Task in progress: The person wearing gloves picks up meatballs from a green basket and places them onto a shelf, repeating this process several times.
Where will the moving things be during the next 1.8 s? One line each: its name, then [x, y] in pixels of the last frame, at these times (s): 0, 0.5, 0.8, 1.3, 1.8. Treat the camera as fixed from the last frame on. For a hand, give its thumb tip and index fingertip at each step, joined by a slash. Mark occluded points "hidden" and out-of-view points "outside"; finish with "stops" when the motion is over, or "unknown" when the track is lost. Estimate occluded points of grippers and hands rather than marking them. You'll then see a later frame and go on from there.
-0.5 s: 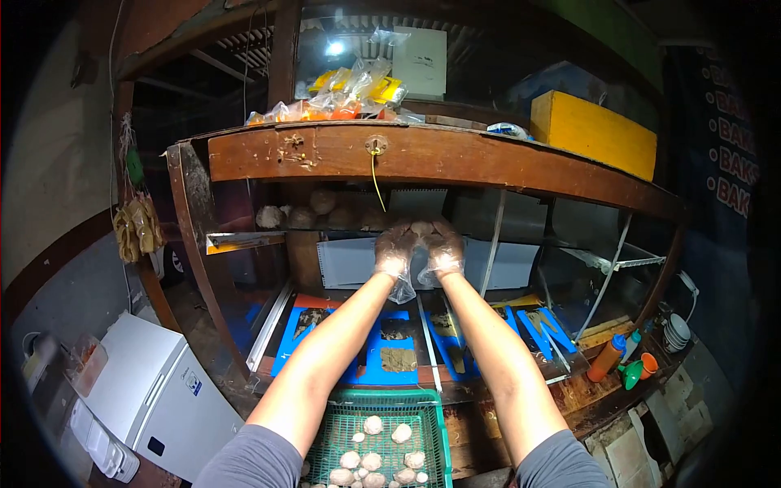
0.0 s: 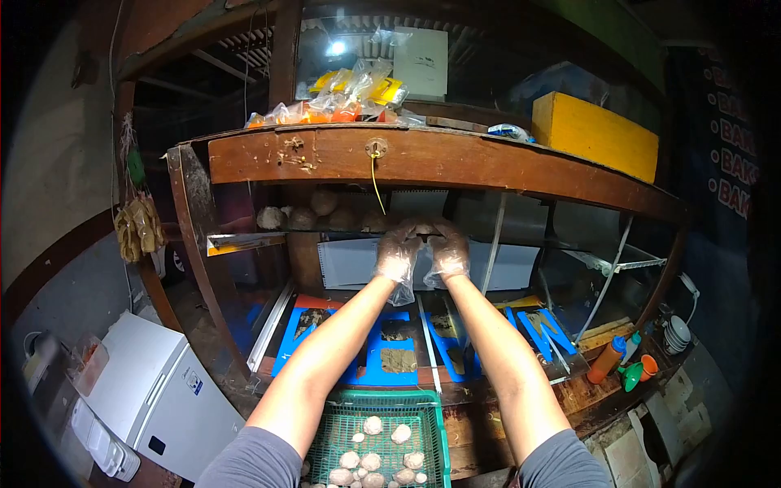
left hand: [420, 240]/[418, 223] [422, 239]/[422, 218] [412, 253]/[406, 233] [384, 315]/[381, 287] [330, 408]/[331, 380]
right hand: [432, 235]/[433, 223] [425, 240]/[425, 222] [424, 254]/[429, 231] [419, 316]/[428, 284] [386, 409]/[392, 377]

